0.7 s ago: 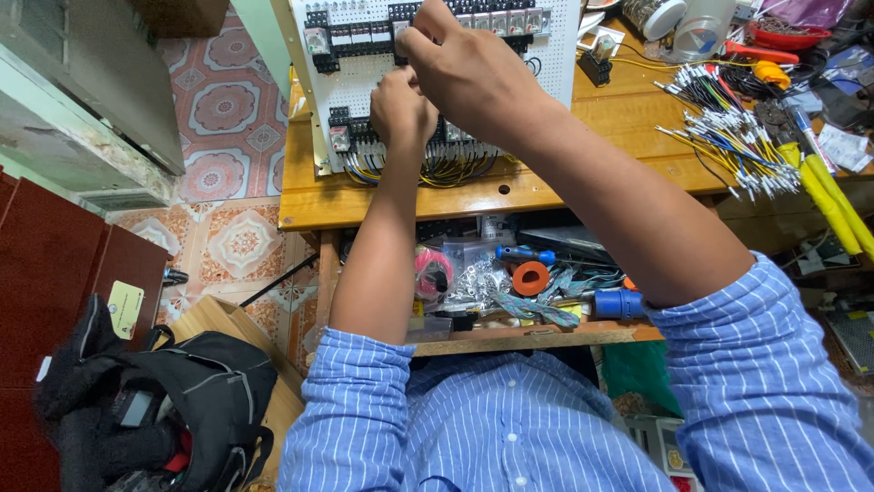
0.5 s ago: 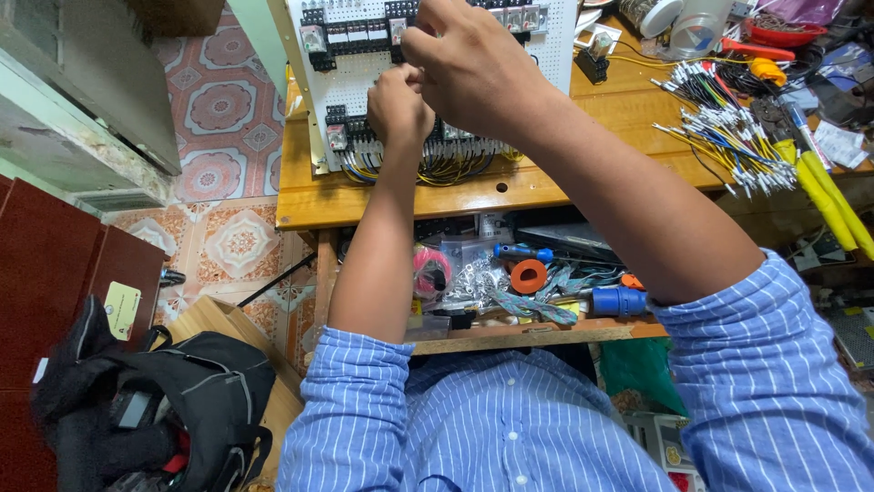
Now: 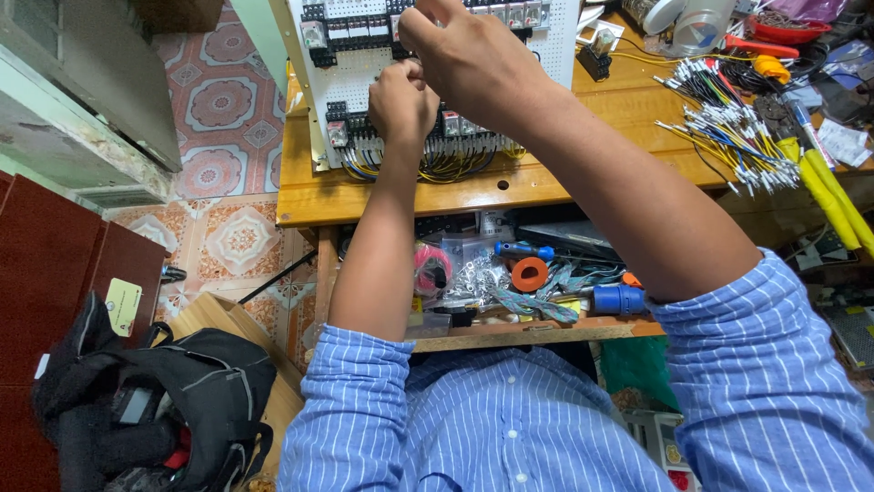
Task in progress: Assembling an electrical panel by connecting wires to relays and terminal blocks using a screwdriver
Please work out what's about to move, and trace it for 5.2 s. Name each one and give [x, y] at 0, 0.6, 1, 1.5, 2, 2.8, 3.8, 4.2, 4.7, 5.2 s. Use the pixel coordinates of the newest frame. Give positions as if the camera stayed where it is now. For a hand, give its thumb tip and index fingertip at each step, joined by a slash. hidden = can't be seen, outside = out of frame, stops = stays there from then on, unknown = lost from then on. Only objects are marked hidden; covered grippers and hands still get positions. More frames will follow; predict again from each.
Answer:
small orange and blue screwdriver: hidden hidden hidden hidden hidden [435, 32] [438, 41] [441, 47] [440, 71] hidden
left hand: [427, 86]/[431, 84] [410, 83]/[426, 89] [409, 82]/[424, 91] [434, 78]/[435, 83] [431, 71]/[435, 87] [428, 82]/[433, 85] [427, 87]/[430, 89] [429, 82]/[432, 85] [432, 73]/[430, 83] [426, 84]/[431, 84]
right hand: [431, 57]/[423, 37] [429, 55]/[416, 40] [431, 51]/[400, 32] [437, 23]/[424, 11] [429, 53]/[411, 33] [435, 40]/[426, 25] [432, 44]/[434, 39] [431, 46]/[435, 43] [429, 71]/[420, 43] [406, 60]/[423, 42]

